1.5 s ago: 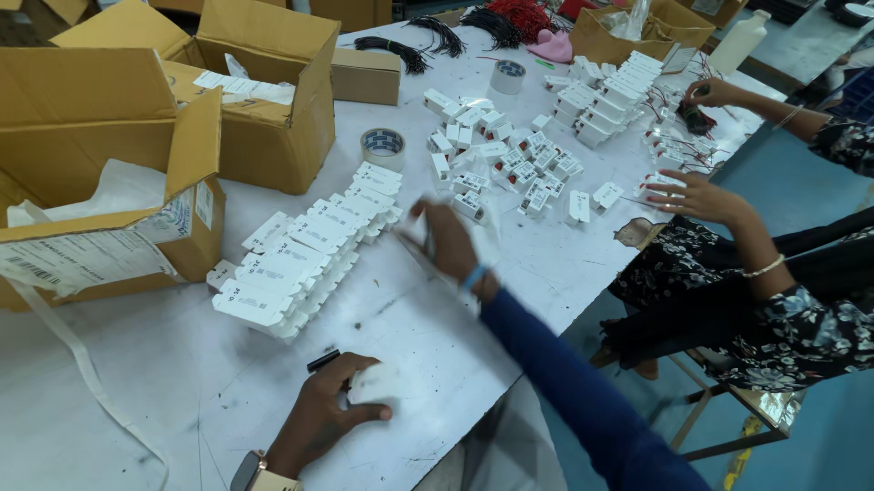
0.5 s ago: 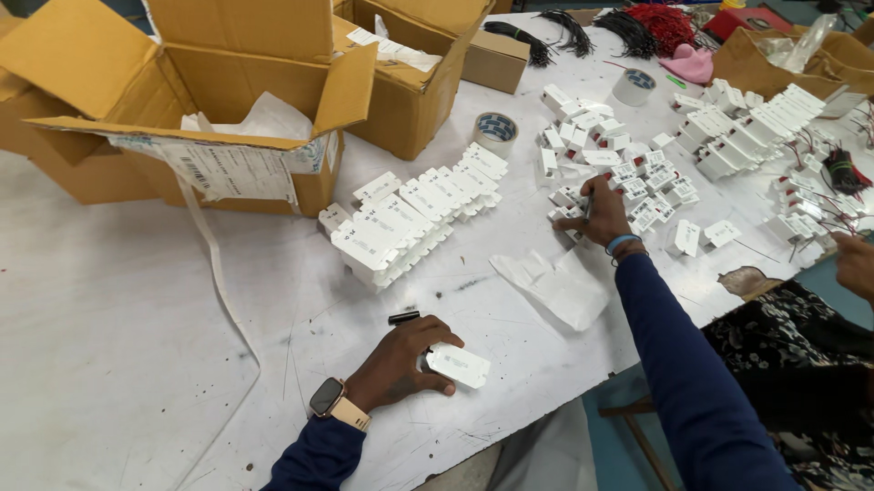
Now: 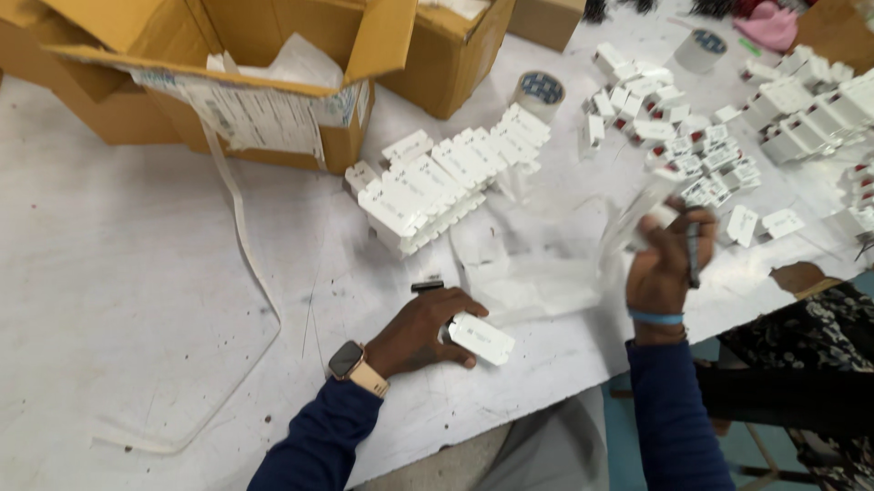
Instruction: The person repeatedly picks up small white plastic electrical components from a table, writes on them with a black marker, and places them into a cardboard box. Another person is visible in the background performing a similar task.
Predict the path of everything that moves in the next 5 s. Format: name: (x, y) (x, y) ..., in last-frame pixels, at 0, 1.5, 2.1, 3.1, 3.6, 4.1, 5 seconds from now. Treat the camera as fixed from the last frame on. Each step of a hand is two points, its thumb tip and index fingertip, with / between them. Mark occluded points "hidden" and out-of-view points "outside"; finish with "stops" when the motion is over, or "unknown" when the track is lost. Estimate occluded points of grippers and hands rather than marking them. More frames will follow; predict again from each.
black marker: (692, 255) (560, 357) (629, 364) (547, 348) (515, 372) stops
small white plastic component: (481, 338) (477, 354) (468, 370) (466, 377) (457, 374) (457, 379) (459, 382)
small white plastic component: (647, 218) (503, 328) (486, 346) (477, 351) (473, 338) stops
small white plastic component: hidden (613, 329) (567, 338) (490, 324) stops
left hand: (475, 372)/(482, 315) (463, 383)/(478, 281) (453, 404)/(489, 305) (452, 420)/(484, 292) (450, 406)/(485, 304) stops
right hand: (659, 223)/(688, 214) (511, 349)/(540, 339) (576, 353)/(606, 335) (503, 333)/(515, 312) (477, 377)/(470, 369) (473, 368)/(472, 375) (474, 364)/(474, 374)

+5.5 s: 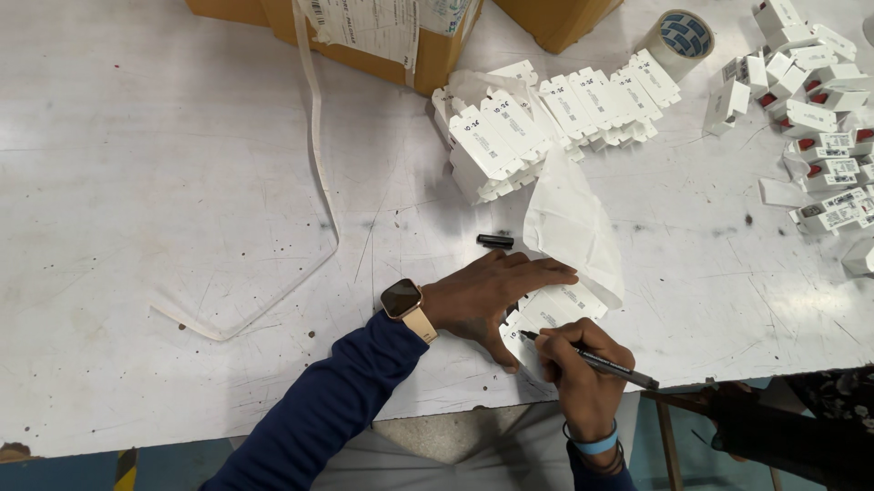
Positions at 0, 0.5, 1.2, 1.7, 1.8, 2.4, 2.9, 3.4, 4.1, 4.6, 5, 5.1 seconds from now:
black marker: (591, 360) (596, 360) (608, 332) (606, 336) (605, 331) (601, 330) (605, 329) (607, 329) (623, 314) stops
small white plastic component: (548, 316) (549, 316) (546, 327) (547, 327) (547, 326) (548, 326) (548, 326) (547, 326) (550, 333) stops
right hand: (548, 335)/(545, 338) (553, 332)/(551, 341) (566, 312)/(562, 321) (566, 313)/(560, 319) (566, 313)/(560, 321) (565, 312)/(560, 322) (566, 308)/(561, 316) (571, 305)/(565, 315) (584, 293)/(579, 305) stops

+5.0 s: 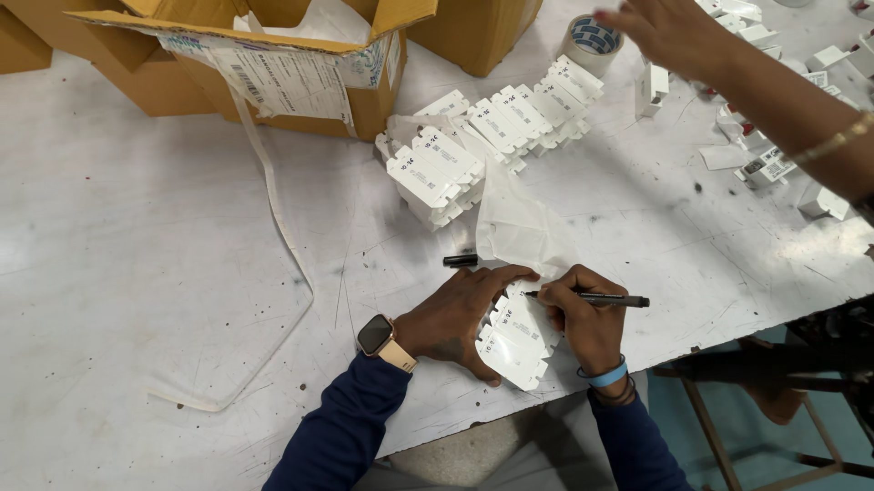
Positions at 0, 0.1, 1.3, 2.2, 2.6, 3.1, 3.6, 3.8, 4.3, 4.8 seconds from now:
black marker: (589, 299) (587, 298) (590, 294) (571, 231) (835, 84) outside outside outside (353, 54) (840, 279)
small white plastic component: (509, 359) (510, 359) (511, 358) (513, 359) (511, 348) hidden hidden hidden hidden (502, 343)
small white plastic component: (537, 308) (536, 309) (538, 306) (541, 304) (543, 297) (533, 282) hidden hidden hidden (534, 294)
white tissue paper sheet: (519, 225) (519, 225) (519, 225) (510, 207) (661, 50) outside outside outside stops
open cardboard box with shipping label: (289, 65) (289, 65) (289, 65) (289, 65) (289, 65) (289, 65) (289, 65) (289, 65) outside outside
left hand: (495, 388)/(531, 275) (496, 389)/(532, 275) (496, 387)/(530, 269) (498, 386)/(535, 272) (497, 381)/(528, 273) (508, 308)/(523, 268) (514, 284)/(526, 258) (512, 287)/(525, 260) (507, 303)/(526, 272) (487, 369)/(519, 274)
right hand: (549, 288)/(550, 301) (548, 288)/(548, 300) (553, 279)/(552, 291) (526, 242)/(555, 219) (728, 68)/(725, 61) outside outside outside (349, 72)/(337, 44) (776, 214)/(806, 229)

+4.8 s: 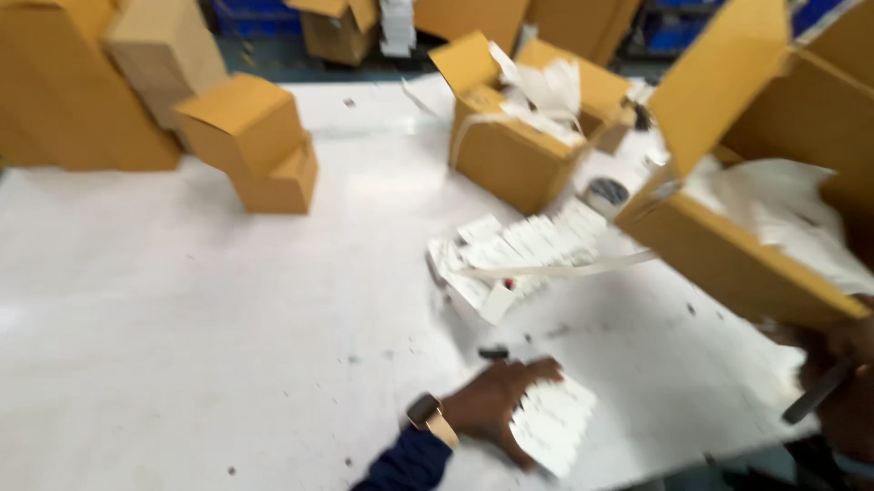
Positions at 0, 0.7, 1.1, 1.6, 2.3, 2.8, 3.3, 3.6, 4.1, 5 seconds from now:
black marker: (819, 390) outside (718, 399) (553, 339) (567, 284) (575, 435) (573, 236) (553, 235) (624, 227) (623, 262)
small white plastic component: (542, 442) (560, 440) (562, 435) (558, 445) (543, 439) (544, 415) (541, 354) (538, 319) (535, 265) (535, 265)
small white plastic component: (557, 419) (561, 419) (563, 417) (560, 418) (554, 420) (557, 399) (547, 338) (542, 303) (533, 251) (533, 251)
small white plastic component: (571, 397) (572, 396) (572, 396) (571, 393) (568, 398) (569, 376) (562, 225) (541, 221) (549, 239) (549, 239)
open cardboard box with shipping label: (765, 191) (848, 355) (852, 332) outside stops
small white component with red terminal: (497, 300) (497, 300) (497, 300) (535, 329) hidden hidden hidden hidden hidden hidden
left hand: (529, 468)/(556, 377) (532, 476)/(560, 384) (532, 479)/(559, 388) (531, 473)/(555, 388) (531, 480)/(559, 371) (534, 463)/(552, 350) (536, 459)/(553, 357) (530, 453)/(553, 360) (541, 446)/(565, 369) (544, 416)/(557, 372)
right hand: (764, 338)/(787, 351) (837, 408)/(869, 416) (688, 440)/(702, 427) (531, 338)/(551, 317) (540, 280)/(565, 271) (543, 460)/(582, 370) (543, 253)/(579, 231) (522, 246)/(556, 238) (606, 223)/(633, 227) (633, 254)/(632, 243)

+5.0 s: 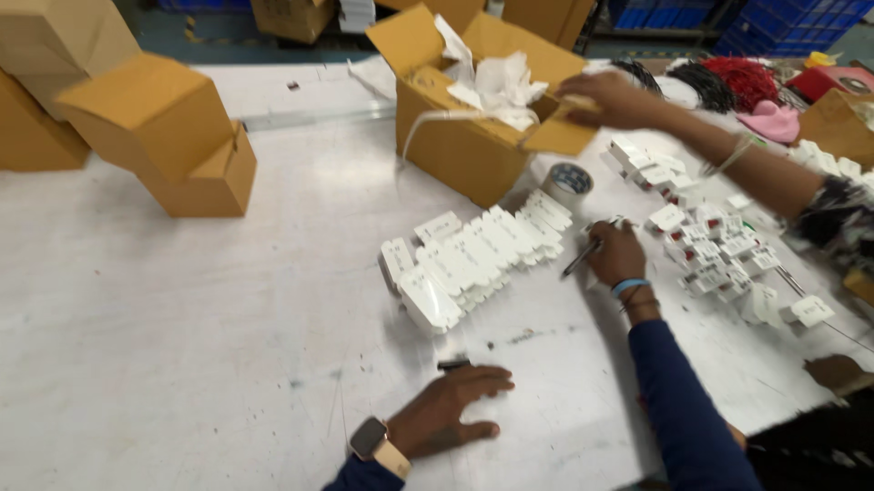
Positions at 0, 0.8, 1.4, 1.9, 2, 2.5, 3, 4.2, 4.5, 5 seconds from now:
black marker: (582, 256) (627, 474) (558, 461) (583, 437) (583, 449) (569, 454) (535, 435) (555, 462) stops
small white plastic component: hidden (570, 416) (504, 455) (505, 449) (506, 448) (507, 447) (495, 459) stops
small white plastic component: hidden (525, 369) (525, 369) (557, 423) (552, 426) (534, 414) (514, 422) stops
pair of white plastic components: (615, 226) (526, 333) stops
left hand: (496, 435)/(510, 385) (499, 432)/(509, 359) (494, 488)/(511, 441) (489, 484)/(511, 424) (493, 481)/(516, 408) (492, 484)/(519, 383) outside/(517, 393) outside/(515, 410) stops
right hand: (592, 248)/(590, 236) (578, 436)/(607, 456) (533, 421)/(563, 436) (574, 436)/(584, 424) (575, 439)/(584, 442) (541, 430)/(568, 436) (496, 431)/(529, 421) (515, 451)/(514, 461) stops

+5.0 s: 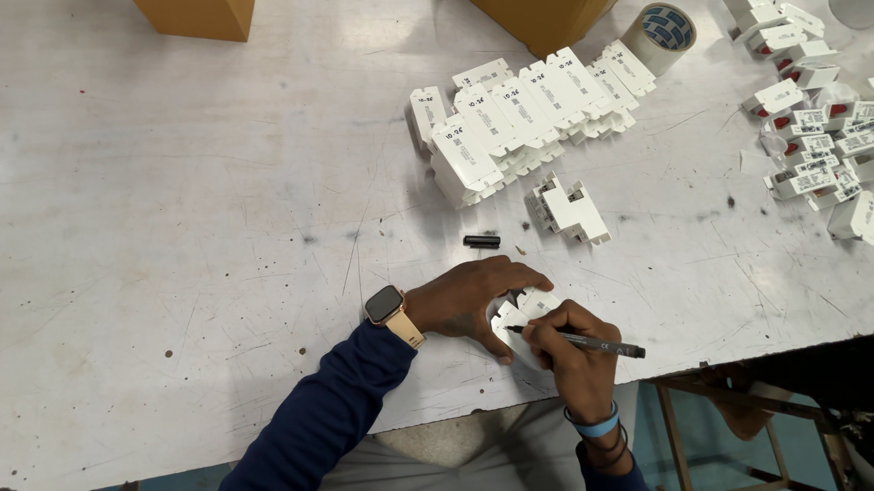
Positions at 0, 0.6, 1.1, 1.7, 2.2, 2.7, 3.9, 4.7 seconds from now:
black marker: (579, 341) (587, 343) (583, 336) (586, 335) (610, 321) (607, 320) (610, 318) (614, 316)
small white plastic component: (539, 304) (544, 305) (541, 301) (540, 302) (544, 318) (547, 317) stops
right hand: (539, 325)/(536, 334) (542, 322)/(541, 331) (543, 317)/(543, 329) (544, 315)/(542, 326) (572, 303)/(569, 317) (565, 304)/(570, 318) (571, 298)/(571, 311) (574, 295)/(572, 308)

